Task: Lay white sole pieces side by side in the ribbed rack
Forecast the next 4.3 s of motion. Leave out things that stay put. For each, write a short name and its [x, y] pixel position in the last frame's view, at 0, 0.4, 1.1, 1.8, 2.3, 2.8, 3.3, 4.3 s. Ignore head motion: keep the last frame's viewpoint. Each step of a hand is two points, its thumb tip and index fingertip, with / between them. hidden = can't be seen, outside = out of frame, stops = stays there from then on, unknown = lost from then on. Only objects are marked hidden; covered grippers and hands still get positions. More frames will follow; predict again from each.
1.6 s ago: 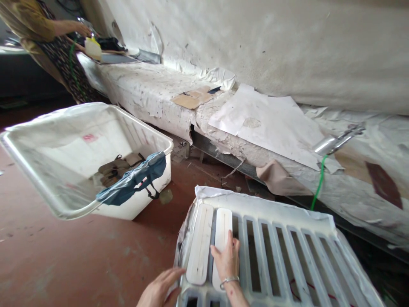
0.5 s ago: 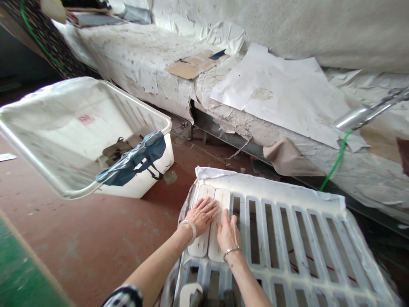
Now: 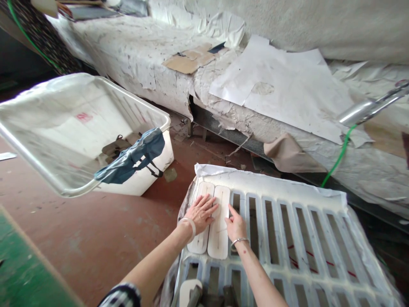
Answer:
white sole piece with olive fabric: hidden hidden hidden hidden hidden [266, 241] [246, 229] [241, 228]
left hand: [213, 220]/[218, 206] [217, 238]/[219, 208] [217, 247]/[218, 217] [220, 252]/[225, 224] [224, 256]/[226, 223] [232, 245]/[230, 225] [236, 238]/[233, 221] [236, 236]/[235, 215]
right hand: [227, 219]/[228, 205] [223, 225]/[224, 209] outside unknown

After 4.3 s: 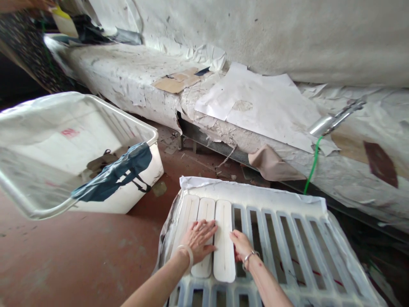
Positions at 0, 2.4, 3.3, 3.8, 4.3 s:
white sole piece with olive fabric: hidden [306, 305] [300, 294] [297, 289] [289, 257]
left hand: [217, 249]/[218, 227] [222, 272]/[229, 241] [230, 274]/[233, 243] [232, 272]/[233, 243] [234, 271]/[233, 243]
right hand: [230, 233]/[230, 239] outside unknown

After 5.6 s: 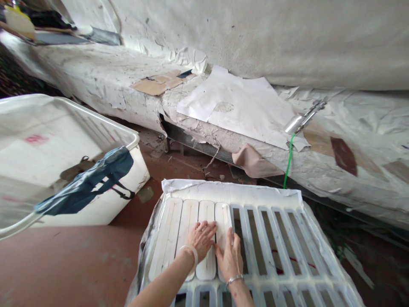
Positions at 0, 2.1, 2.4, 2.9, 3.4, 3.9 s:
white sole piece with olive fabric: hidden outside [267, 294] [271, 293] [274, 256] [249, 237]
left hand: [214, 242]/[217, 227] [221, 265]/[224, 237] [222, 266]/[225, 237] [227, 266]/[227, 237] [228, 262]/[228, 237] [233, 256]/[231, 239]
right hand: [220, 243]/[230, 228] outside outside/[294, 304] [265, 293]/[285, 306] [277, 278]/[291, 259] [246, 248]/[260, 236]

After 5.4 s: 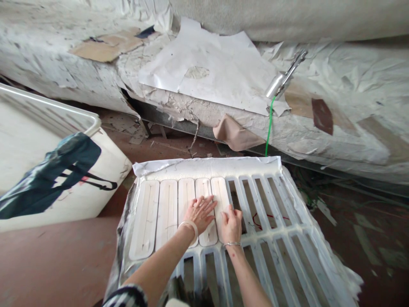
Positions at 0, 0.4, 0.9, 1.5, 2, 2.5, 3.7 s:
white sole piece with olive fabric: hidden hidden outside outside outside [281, 238] [248, 210]
left hand: [214, 217]/[216, 202] [216, 218]/[216, 203] [219, 230]/[215, 204] [220, 234]/[216, 206] [221, 235]/[218, 205] [223, 233]/[224, 207] [235, 213]/[234, 197]
right hand: [225, 212]/[229, 206] [224, 213]/[228, 206] [232, 257]/[237, 243] outside outside [292, 245]/[287, 249] [253, 210]/[251, 215]

